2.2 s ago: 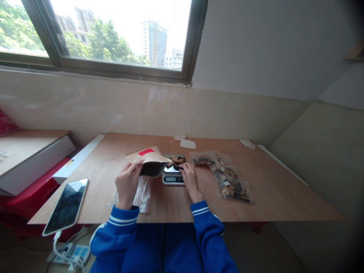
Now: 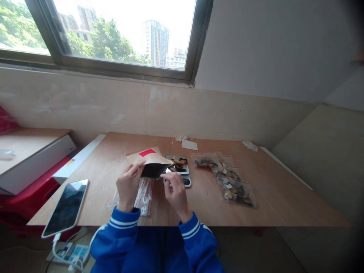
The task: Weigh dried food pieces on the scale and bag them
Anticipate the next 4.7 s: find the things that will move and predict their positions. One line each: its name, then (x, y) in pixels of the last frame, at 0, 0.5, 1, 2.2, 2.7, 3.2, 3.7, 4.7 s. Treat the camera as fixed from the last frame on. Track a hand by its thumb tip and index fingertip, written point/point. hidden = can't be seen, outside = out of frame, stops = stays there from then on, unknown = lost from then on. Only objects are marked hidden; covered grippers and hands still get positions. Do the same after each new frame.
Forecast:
small tan dried slice: hidden hidden hidden (174, 169) (185, 167) (184, 181) stops
left hand: (143, 166)/(144, 161) (143, 176)/(144, 169) (142, 174)/(144, 168) (144, 167)/(145, 162) stops

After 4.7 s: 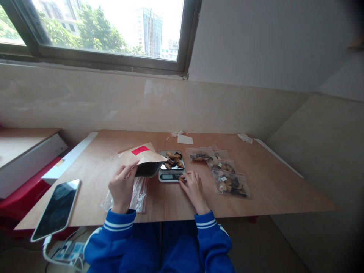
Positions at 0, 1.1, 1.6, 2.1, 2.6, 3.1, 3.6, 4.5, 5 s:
small tan dried slice: (181, 177) (200, 176) (195, 169) (170, 155) hidden hidden hidden hidden hidden
left hand: (136, 166)/(137, 161) (127, 160)/(122, 157) (129, 166)/(124, 164) (128, 169)/(126, 167) (127, 168)/(125, 167) (128, 168)/(126, 167) (128, 168)/(127, 167) (130, 174)/(132, 168) (132, 179)/(134, 172)
right hand: (180, 180)/(181, 179) (199, 177)/(200, 174) (195, 169)/(192, 168) (172, 155)/(174, 153) (172, 152)/(170, 149) (171, 155)/(168, 150) (183, 164)/(182, 160) (142, 183)/(134, 177) unknown

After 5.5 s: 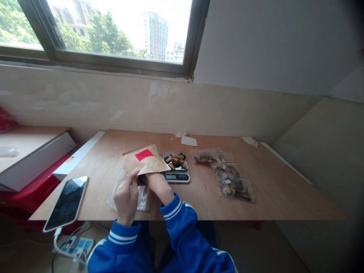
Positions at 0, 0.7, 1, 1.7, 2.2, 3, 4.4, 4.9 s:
brown paper pouch with red label: (145, 160) (144, 151) (140, 147) (135, 142) stops
dark-edged dried slice: hidden (185, 166) (192, 164) (183, 165) stops
brown dried slice: hidden hidden hidden hidden hidden hidden (184, 155) (193, 158)
left hand: (136, 177)/(137, 171) (135, 148)/(134, 144) (126, 139)/(124, 137) (128, 161)/(119, 155) (145, 186)/(142, 188) (143, 180)/(142, 182) (144, 185)/(145, 187) (145, 185)/(145, 187)

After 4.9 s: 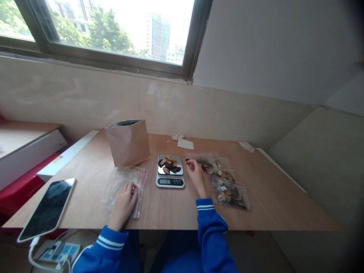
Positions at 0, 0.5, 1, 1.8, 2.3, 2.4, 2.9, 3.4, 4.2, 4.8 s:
brown dried slice: (189, 162) (191, 172) (190, 171) (190, 171) (190, 171) (190, 171) (193, 173) (195, 174) stops
right hand: (189, 166)/(187, 163) (195, 176)/(193, 173) (199, 176)/(198, 173) (183, 159)/(181, 158) (194, 171)/(190, 167) (192, 173)/(188, 168) (196, 176)/(192, 173) (198, 178)/(195, 175) (178, 164)/(179, 166) (183, 163)/(181, 164)

